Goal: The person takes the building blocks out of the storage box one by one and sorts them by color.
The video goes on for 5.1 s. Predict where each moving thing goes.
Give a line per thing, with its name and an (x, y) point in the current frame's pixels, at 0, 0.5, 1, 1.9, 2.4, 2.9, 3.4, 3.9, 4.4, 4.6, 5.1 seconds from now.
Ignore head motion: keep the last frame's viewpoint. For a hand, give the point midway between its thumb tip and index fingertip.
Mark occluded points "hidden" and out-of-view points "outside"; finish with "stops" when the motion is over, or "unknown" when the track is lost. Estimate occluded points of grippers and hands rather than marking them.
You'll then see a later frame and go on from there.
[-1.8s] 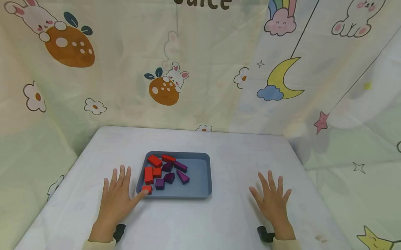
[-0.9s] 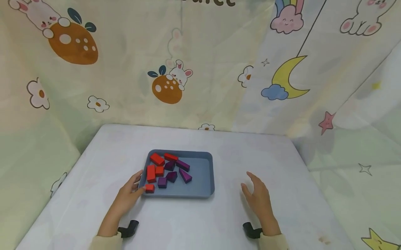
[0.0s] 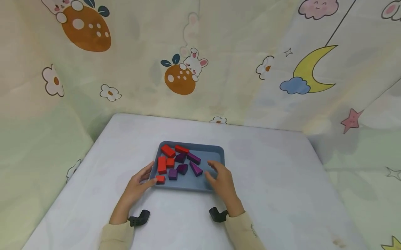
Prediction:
narrow purple wedge block: (196, 169) (195, 168) (216, 160) (235, 155) stops
long purple rectangular block: (194, 158) (194, 158) (194, 158) (194, 158) (194, 158) (194, 158) (192, 157) (202, 153) (236, 152) (248, 152) (251, 157)
right hand: (208, 168) (198, 170) (220, 162) (240, 156) (240, 153) (211, 150) (195, 159) (205, 153) (241, 153) (253, 152) (256, 156)

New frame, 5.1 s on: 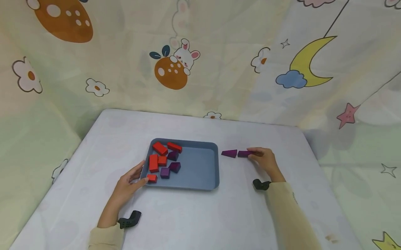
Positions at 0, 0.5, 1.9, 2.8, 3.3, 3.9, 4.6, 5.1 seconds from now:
wide purple trapezoid block: (175, 167) (175, 167) (175, 167) (193, 158) (230, 152) (258, 150) (260, 154) (259, 155)
right hand: (250, 153) (251, 149) (180, 165) (196, 156) (234, 150) (264, 147) (266, 151) (263, 147)

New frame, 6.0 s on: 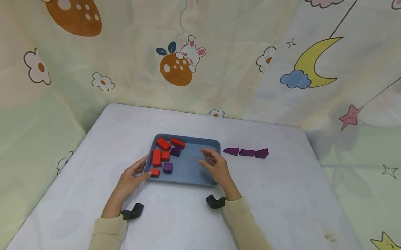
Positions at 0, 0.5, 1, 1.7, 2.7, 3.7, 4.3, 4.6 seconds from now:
purple cube block: (168, 167) (168, 167) (168, 168) (205, 157) (273, 152) stops
right hand: (202, 156) (175, 164) (169, 170) (206, 157) (276, 150) (280, 149) (248, 138) (226, 138)

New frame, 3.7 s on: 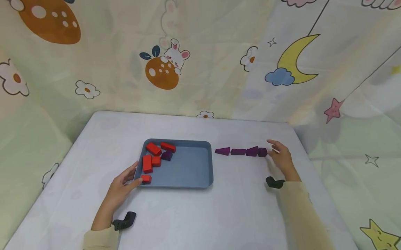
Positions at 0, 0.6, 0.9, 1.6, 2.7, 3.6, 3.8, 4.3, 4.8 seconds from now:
dark purple trapezoid block: (167, 156) (167, 156) (167, 156) (167, 156) (173, 150) (240, 144) (255, 144) (273, 147) (272, 151)
right hand: (269, 146) (237, 137) (215, 138) (183, 147) (176, 149) (247, 142) (261, 141) (281, 144) (280, 148)

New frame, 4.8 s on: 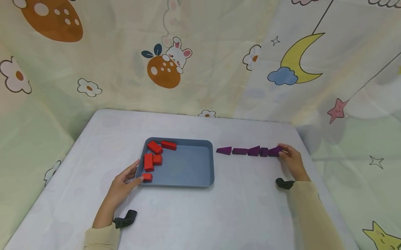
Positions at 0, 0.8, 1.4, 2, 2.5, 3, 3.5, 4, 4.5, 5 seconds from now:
long thin red block: (169, 145) (169, 145) (169, 145) (169, 145) (169, 145) (168, 145) (172, 144) (199, 145) (224, 152) (223, 160)
right hand: (282, 149) (271, 140) (237, 137) (202, 138) (183, 144) (174, 146) (177, 144) (204, 144) (230, 152) (230, 159)

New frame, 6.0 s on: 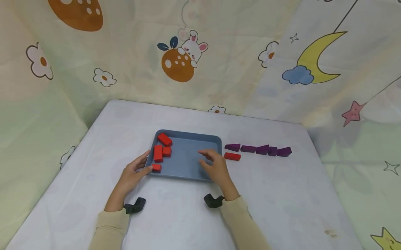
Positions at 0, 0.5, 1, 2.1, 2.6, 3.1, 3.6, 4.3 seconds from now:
small red block: (157, 168) (157, 168) (156, 168) (228, 157) (250, 159) stops
right hand: (200, 158) (169, 167) (158, 168) (230, 157) (252, 158) (255, 156) (220, 150) (182, 149)

